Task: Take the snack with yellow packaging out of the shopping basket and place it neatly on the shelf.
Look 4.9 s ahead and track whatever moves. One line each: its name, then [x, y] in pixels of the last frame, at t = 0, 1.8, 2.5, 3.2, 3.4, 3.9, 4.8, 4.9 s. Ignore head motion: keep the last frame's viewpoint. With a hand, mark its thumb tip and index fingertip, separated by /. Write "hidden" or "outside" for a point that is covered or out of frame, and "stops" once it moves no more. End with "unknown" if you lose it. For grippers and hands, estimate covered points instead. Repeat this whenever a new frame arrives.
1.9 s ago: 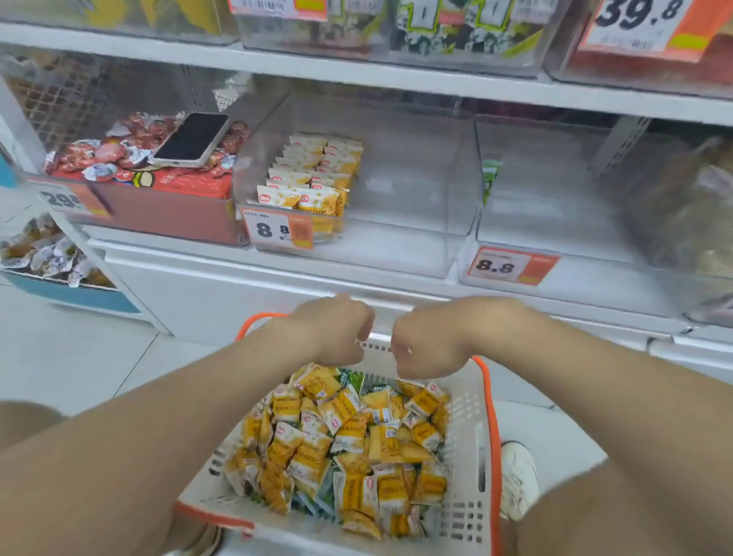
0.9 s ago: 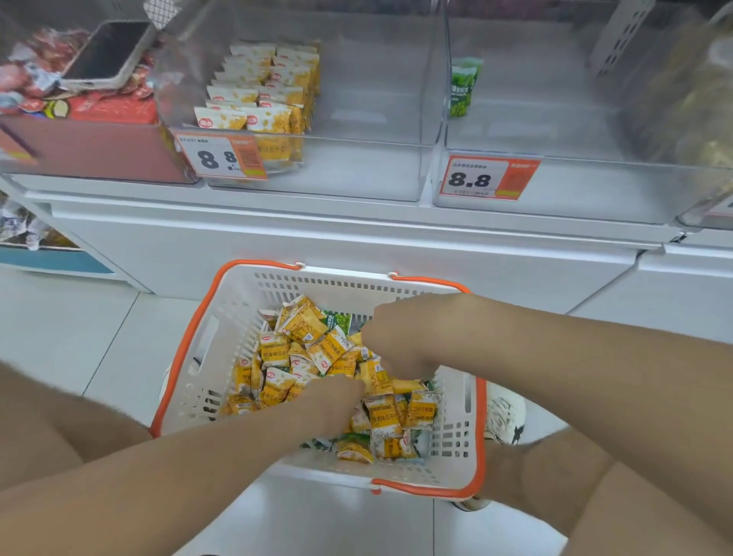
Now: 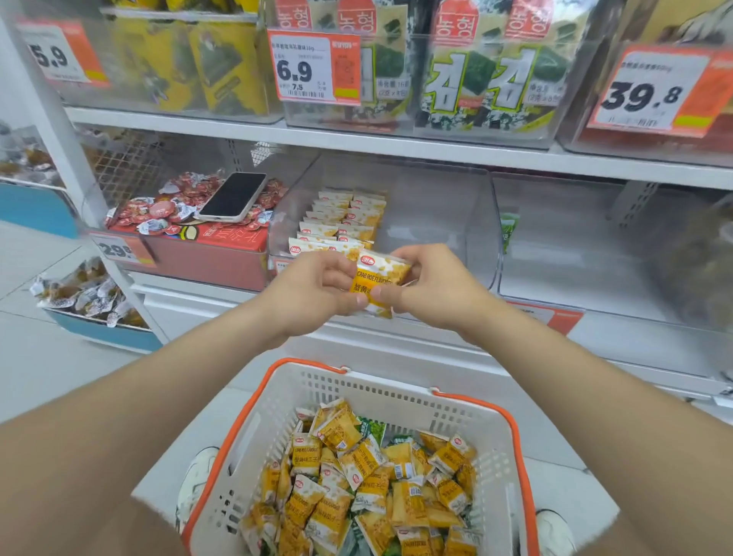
yellow snack packet: [378, 280] [348, 257] stops
yellow snack packet: [409, 503] [409, 503] [414, 476] [393, 345] [378, 336] [382, 233] [346, 272] [343, 273]
left hand: [367, 303]/[359, 279] [371, 517]/[367, 519] [398, 490]/[409, 482] [384, 321]/[386, 338] [375, 297]/[372, 325] [324, 235]/[325, 249] [326, 255]/[328, 252] [328, 254]/[329, 252]
right hand: [372, 294]/[379, 279] [442, 494]/[448, 504] [435, 450]/[426, 453] [385, 366]/[397, 332] [370, 352]/[379, 333] [372, 247]/[387, 229] [358, 264]/[364, 280] [352, 263]/[359, 279]

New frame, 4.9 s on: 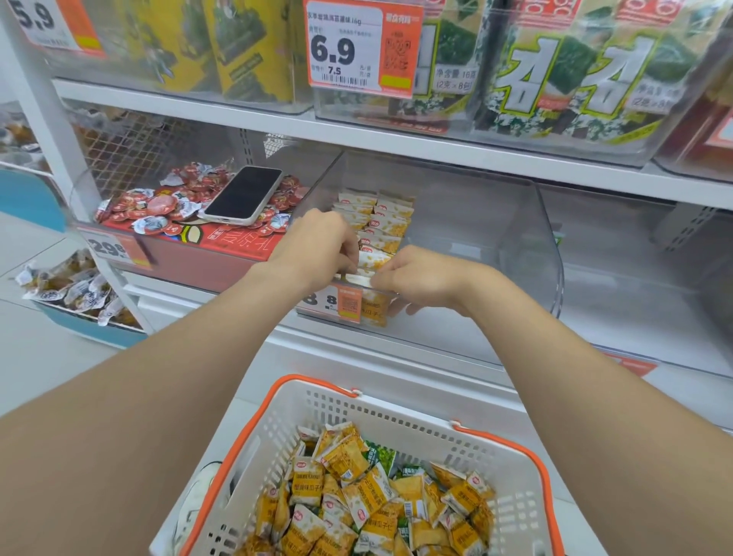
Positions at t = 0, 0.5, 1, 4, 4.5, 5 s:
yellow snack packet: [369, 295] [368, 293] [368, 288] [361, 281] stops
yellow snack packet: [368, 495] [368, 495] [368, 495] hidden [424, 422] [438, 270]
left hand: [349, 268]/[351, 267] [331, 261]/[360, 277] [322, 282]/[354, 288] [373, 492]/[393, 474] [432, 427]/[419, 409] [445, 310]/[447, 284]
right hand: [379, 282]/[386, 303] [364, 301]/[384, 300] [364, 303]/[368, 312] [443, 469]/[448, 479] [446, 465]/[470, 443] [457, 273]/[457, 266]

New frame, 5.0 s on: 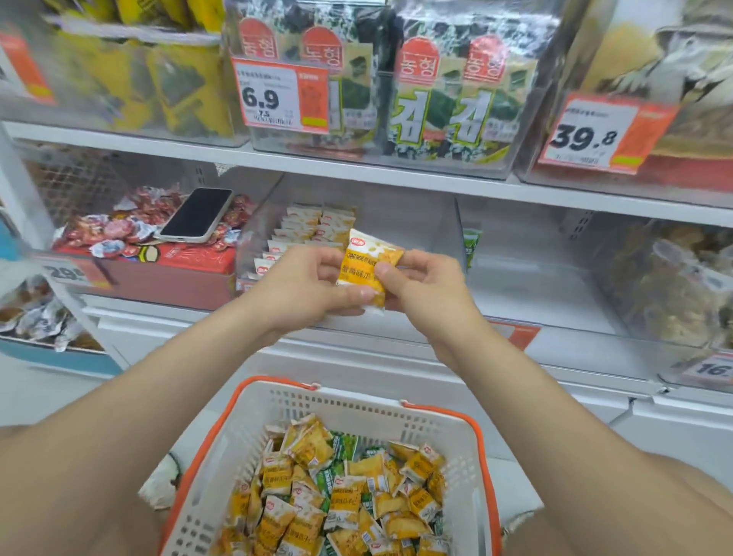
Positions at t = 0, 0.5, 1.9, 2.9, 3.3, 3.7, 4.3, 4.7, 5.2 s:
yellow snack packet: [368, 268] [382, 247] [365, 229] [366, 226] [366, 226] [366, 226] [366, 226] [366, 226] hidden
yellow snack packet: [421, 463] [421, 463] [421, 463] [413, 457] [410, 455] [384, 448] [348, 329] [367, 246] [368, 238]
left hand: [369, 300]/[371, 279] [352, 269]/[339, 254] [338, 275]/[336, 270] [359, 435]/[357, 433] [352, 431]/[345, 431] [338, 417]/[328, 423] [346, 361]/[349, 346] [336, 280]/[321, 263] [324, 273]/[320, 258]
right hand: [379, 270]/[380, 264] [377, 242]/[394, 249] [363, 246]/[366, 228] [420, 474]/[396, 447] [429, 477]/[414, 458] [400, 441]/[393, 438] [351, 333]/[361, 308] [370, 259]/[378, 253] [373, 250]/[388, 234]

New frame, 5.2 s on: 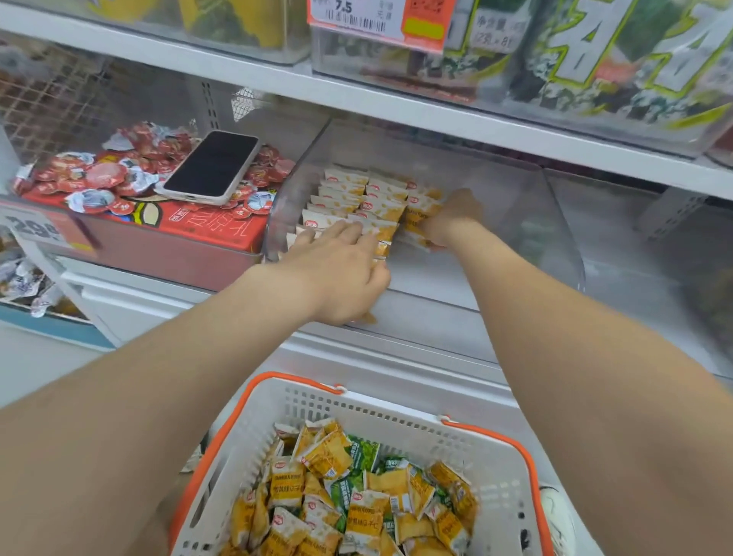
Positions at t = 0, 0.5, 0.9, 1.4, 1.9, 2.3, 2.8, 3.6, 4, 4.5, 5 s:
yellow snack packet: [365, 520] [365, 520] [365, 520] [365, 520] [365, 520] [383, 478] [419, 393] [453, 348] [463, 310] [450, 248] [420, 215]
left hand: [381, 262]/[370, 240] [378, 264]/[366, 255] [389, 270]/[380, 252] [384, 470]/[375, 473] outside/[379, 543] [382, 504]/[383, 489] [428, 370]/[441, 388] [456, 339]/[459, 331] [459, 350]/[448, 321] [401, 274]/[391, 249] [400, 281]/[388, 247]
right hand: [426, 233]/[445, 214] [429, 213]/[449, 201] [451, 224]/[441, 215] [457, 476]/[451, 473] [461, 532]/[452, 540] [473, 504]/[454, 501] [467, 374]/[461, 387] [442, 375]/[448, 346] [485, 301]/[480, 284] [443, 247]/[460, 244] [428, 221]/[438, 210]

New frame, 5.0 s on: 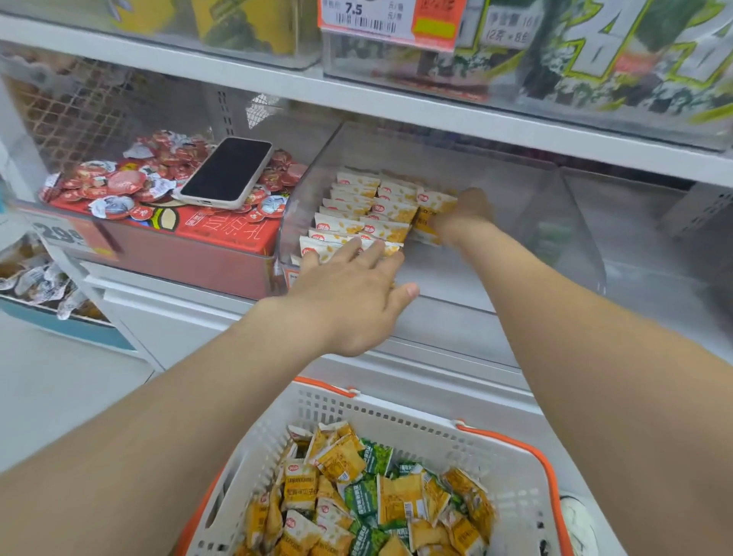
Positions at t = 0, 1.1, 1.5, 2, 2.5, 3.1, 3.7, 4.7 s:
yellow snack packet: [340, 459] [340, 459] [340, 459] [355, 482] [438, 437] [449, 339] [436, 244] [426, 229]
left hand: [412, 282]/[399, 249] [402, 309]/[395, 309] [343, 458]/[338, 461] [352, 472]/[356, 461] [422, 421]/[416, 430] [429, 289]/[430, 325] [396, 267]/[379, 257] [389, 268]/[382, 261]
right hand: [440, 223]/[450, 212] [459, 352]/[442, 346] [441, 461]/[429, 457] [429, 448]/[416, 445] [445, 487]/[426, 394] [450, 361]/[446, 338] [433, 240]/[455, 250] [443, 227]/[438, 196]

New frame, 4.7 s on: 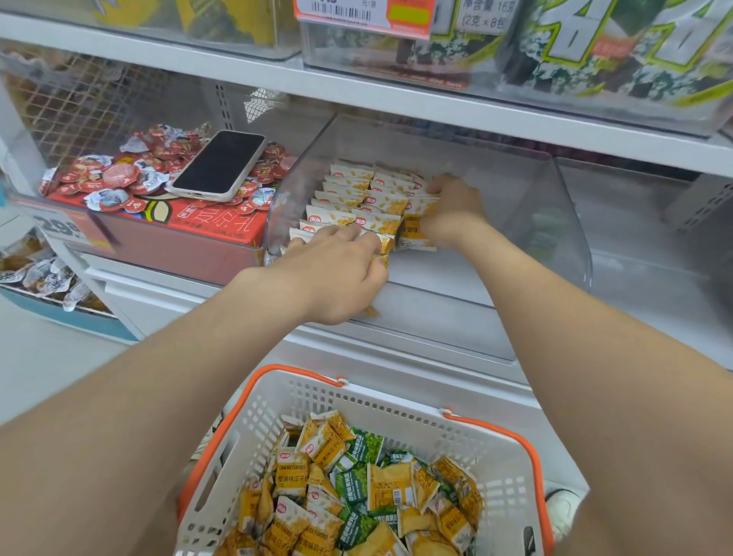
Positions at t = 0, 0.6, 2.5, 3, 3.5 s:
yellow snack packet: [317, 535] [317, 535] [398, 452] [418, 342] [451, 236]
left hand: [376, 259]/[372, 253] [377, 257]/[370, 234] [418, 442]/[424, 450] [424, 308]/[417, 307] [388, 258]/[395, 255]
right hand: [436, 219]/[432, 187] [447, 223]/[447, 223] [501, 455]/[496, 450] [432, 356]/[445, 358] [460, 233]/[468, 244]

